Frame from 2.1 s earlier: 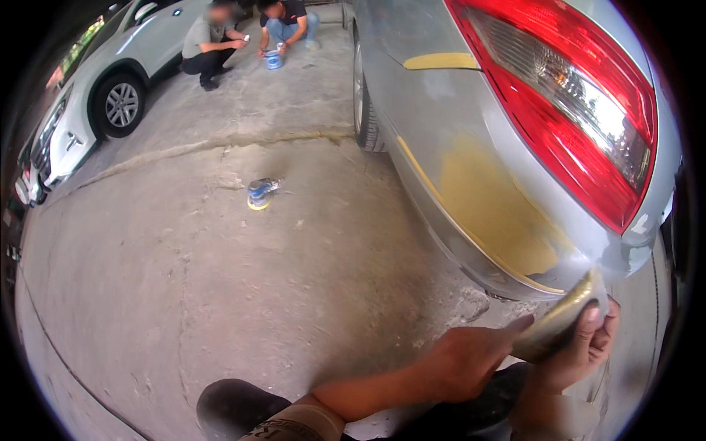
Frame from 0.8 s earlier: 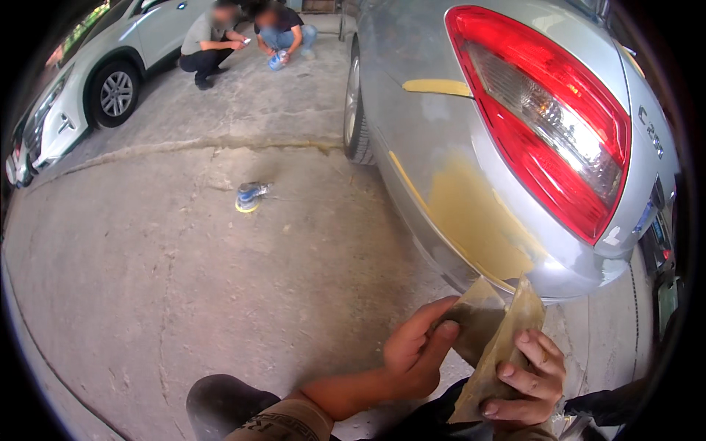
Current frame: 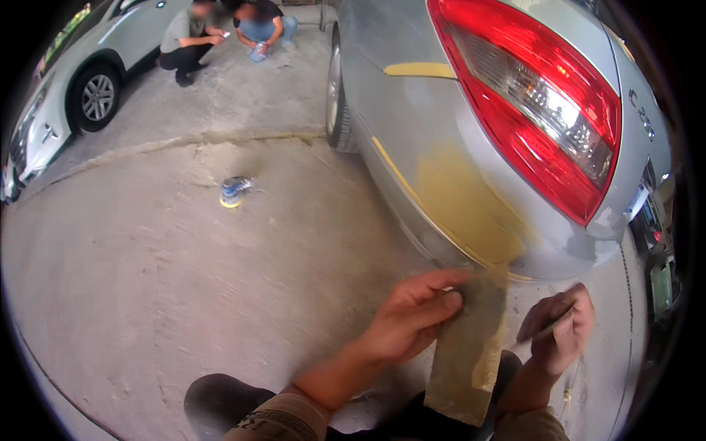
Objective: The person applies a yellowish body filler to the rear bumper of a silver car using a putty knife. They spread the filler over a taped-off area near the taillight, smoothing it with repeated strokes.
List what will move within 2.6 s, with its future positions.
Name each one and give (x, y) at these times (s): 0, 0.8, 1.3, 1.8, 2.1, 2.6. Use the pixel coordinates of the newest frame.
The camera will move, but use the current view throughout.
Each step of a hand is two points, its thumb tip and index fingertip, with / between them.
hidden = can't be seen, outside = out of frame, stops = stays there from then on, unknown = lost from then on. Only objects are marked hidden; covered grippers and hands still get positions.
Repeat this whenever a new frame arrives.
metal scraper blade with a mound of yellow filler: (468, 346) (289, 200) (296, 199) (293, 207) stops
flat rectangular metal putty spreader: (543, 333) (461, 175) (432, 157) (437, 163) (441, 167) (451, 182)
left hand: (450, 299)/(470, 278) (247, 211)/(251, 194) (249, 209)/(254, 197) (246, 212)/(252, 197) (244, 213)/(251, 198) (252, 212)/(262, 197)
right hand: (565, 319)/(547, 317) (462, 214)/(438, 198) (434, 187)/(415, 179) (437, 189)/(421, 182) (441, 194)/(425, 187) (448, 206)/(433, 197)

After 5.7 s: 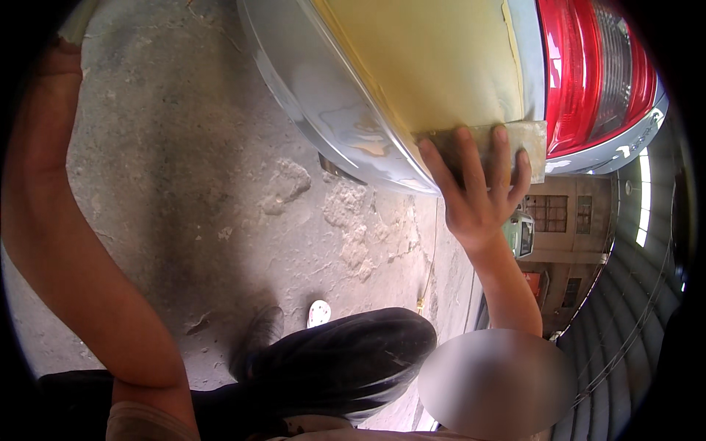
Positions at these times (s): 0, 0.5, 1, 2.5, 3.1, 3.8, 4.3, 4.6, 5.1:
metal scraper blade with a mound of yellow filler: hidden hidden hidden (483, 186) hidden hidden hidden hidden outside
flat rectangular metal putty spreader: (483, 153) (487, 176) (494, 208) (505, 226) (620, 217) outside outside outside (433, 6)
right hand: (438, 166)/(430, 142) (445, 181)/(442, 164) (471, 222)/(462, 198) (506, 265)/(521, 232) (614, 236)/(627, 212) outside outside (395, 9)/outside (414, 47)/(375, 10)

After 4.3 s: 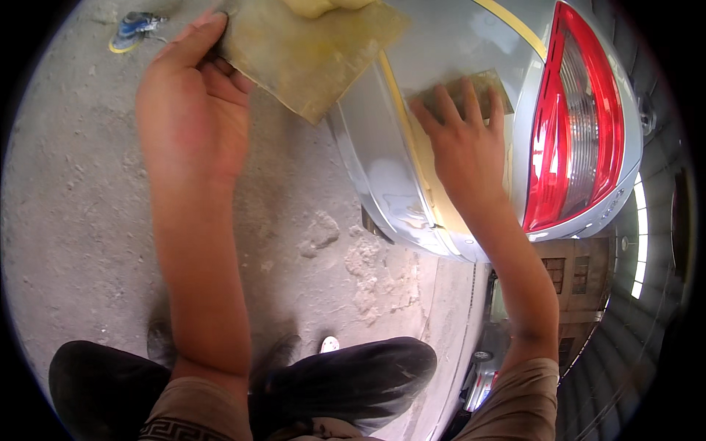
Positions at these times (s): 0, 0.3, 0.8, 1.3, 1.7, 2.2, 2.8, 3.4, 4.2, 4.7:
metal scraper blade with a mound of yellow filler: (309, 50) (308, 55) (297, 64) (290, 70) (279, 72) (276, 78) (273, 81) (272, 81) (435, 215) (453, 247)
flat rectangular metal putty spreader: (461, 100) (464, 114) (468, 141) (472, 167) (473, 186) (474, 204) (476, 226) (488, 247) (504, 277) (479, 280)
left hand: (209, 21)/outside (203, 16)/outside (200, 26)/(223, 9) (200, 32)/(223, 13) (199, 30)/(227, 14) (223, 26)/(255, 11) (249, 30)/(281, 19) (262, 32)/(291, 23) (416, 176)/(410, 147) (434, 212)/(431, 179)
right hand: (444, 126)/(427, 103) (446, 139)/(429, 114) (452, 165)/(435, 139) (455, 189)/(439, 162) (455, 205)/(443, 179) (460, 220)/(443, 195) (456, 238)/(449, 217) unknown

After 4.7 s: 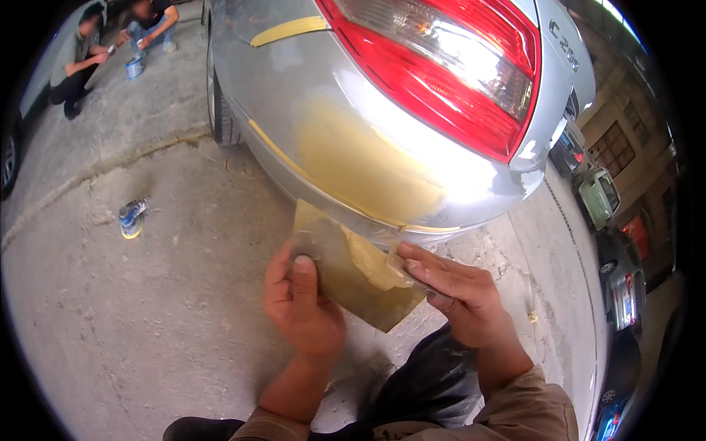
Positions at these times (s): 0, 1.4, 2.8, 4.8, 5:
metal scraper blade with a mound of yellow filler: (355, 267) (173, 231) (186, 239) (247, 272) (251, 273)
flat rectangular metal putty spreader: (410, 276) (310, 175) (399, 231) (441, 242) (439, 241)
left hand: (301, 261)/(300, 233) (126, 247)/(125, 228) (155, 234)/(158, 212) (227, 235)/(228, 204) (230, 239)/(235, 203)
right hand: (424, 297)/(407, 269) (313, 176)/(326, 177) (421, 259)/(416, 243) (449, 242)/(453, 239) (447, 240)/(451, 237)

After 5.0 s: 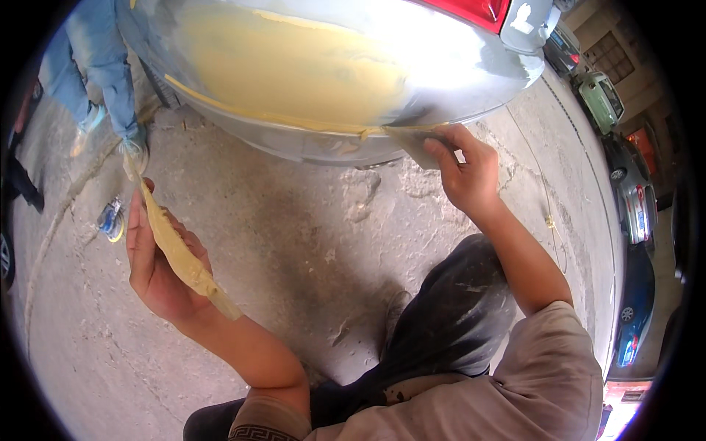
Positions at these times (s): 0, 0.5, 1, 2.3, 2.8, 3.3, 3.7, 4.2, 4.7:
metal scraper blade with a mound of yellow filler: (180, 249) (179, 252) (234, 229) (182, 253) (186, 245) (223, 211) (284, 226) (350, 246) (252, 194)
flat rectangular metal putty spreader: (421, 144) (399, 143) (413, 163) (390, 148) (382, 145) (409, 172) (369, 216) (443, 221) (411, 208)
left hand: (140, 222)/(142, 177) (137, 218)/(140, 181) (179, 203)/(181, 170) (130, 219)/(139, 179) (134, 211)/(143, 175) (165, 211)/(165, 178) (219, 220)/(220, 182) (298, 211)/(302, 171) (181, 210)/(177, 176)
right hand: (432, 141)/(437, 137) (412, 143)/(417, 139) (420, 174)/(420, 163) (411, 176)/(387, 157) (393, 176)/(371, 153) (414, 199)/(404, 169) (400, 244)/(383, 222) (441, 189)/(427, 203) (427, 165)/(406, 157)

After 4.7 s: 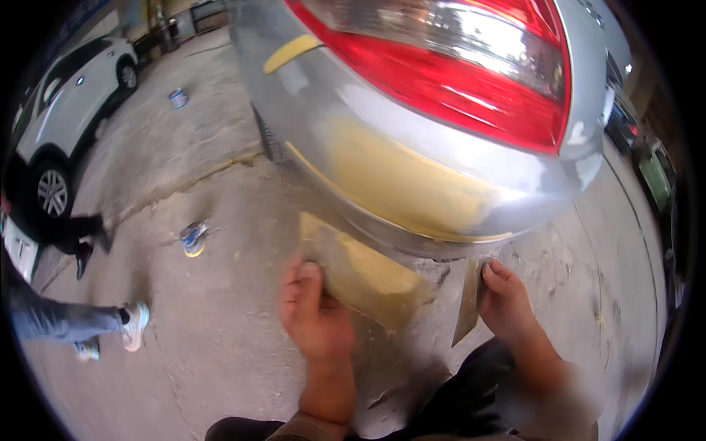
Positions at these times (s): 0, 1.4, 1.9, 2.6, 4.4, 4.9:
metal scraper blade with a mound of yellow filler: (360, 273) (359, 282) (180, 265) (174, 257) (256, 255) (282, 243)
flat rectangular metal putty spreader: (469, 300) (456, 266) (381, 131) (349, 106) hidden hidden
left hand: (305, 272)/(303, 245) (319, 321)/(292, 295) (163, 315)/(160, 305) (161, 312)/(161, 300) (236, 287)/(228, 262) (244, 272)/(244, 241)
right hand: (486, 268)/(472, 259) (424, 326)/(405, 310) (378, 190)/(353, 173) (356, 151)/(352, 143) unknown

